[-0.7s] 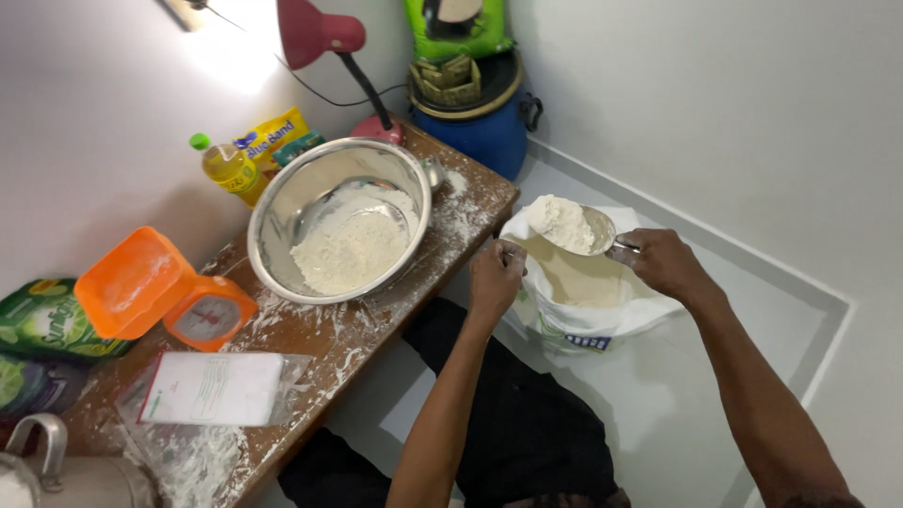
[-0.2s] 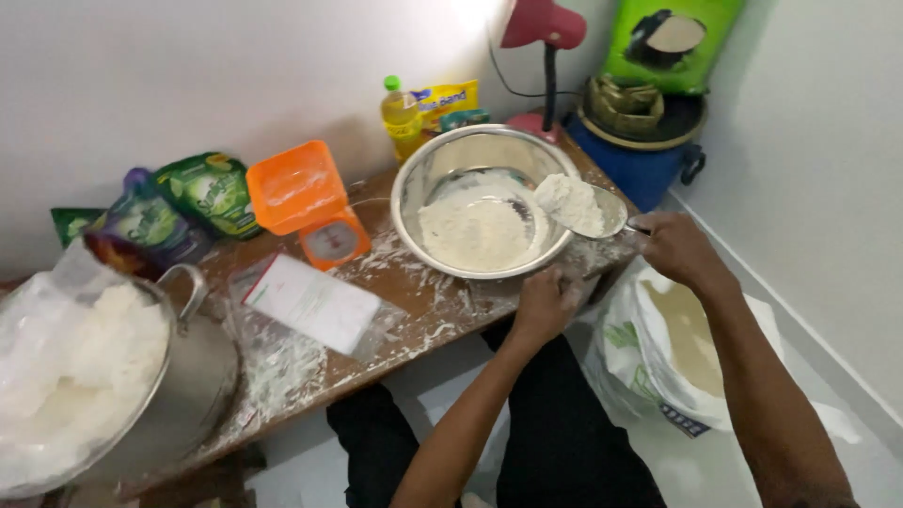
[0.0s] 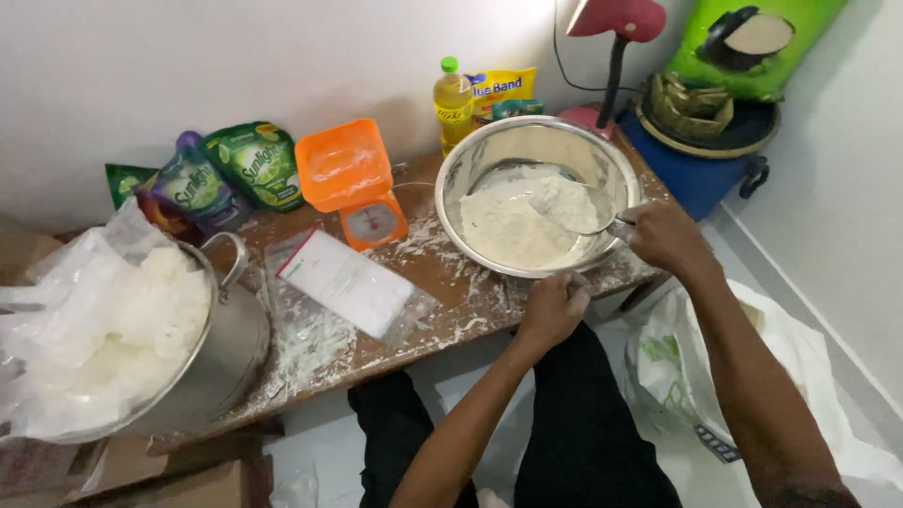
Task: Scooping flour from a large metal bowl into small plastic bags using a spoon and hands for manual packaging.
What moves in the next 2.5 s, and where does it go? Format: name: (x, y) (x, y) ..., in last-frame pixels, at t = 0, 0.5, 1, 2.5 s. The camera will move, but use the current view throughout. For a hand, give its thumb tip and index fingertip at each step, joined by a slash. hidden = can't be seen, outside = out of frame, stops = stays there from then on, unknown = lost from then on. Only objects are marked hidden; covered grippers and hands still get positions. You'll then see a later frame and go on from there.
metal flour scoop: (581, 209) (548, 207) (548, 196) (613, 200)
left hand: (583, 293)/(586, 286) (547, 282)/(548, 282) (545, 280)/(545, 282) (566, 280)/(567, 281)
right hand: (626, 230)/(626, 230) (587, 221)/(591, 221) (592, 213)/(593, 216) (642, 249)/(650, 246)

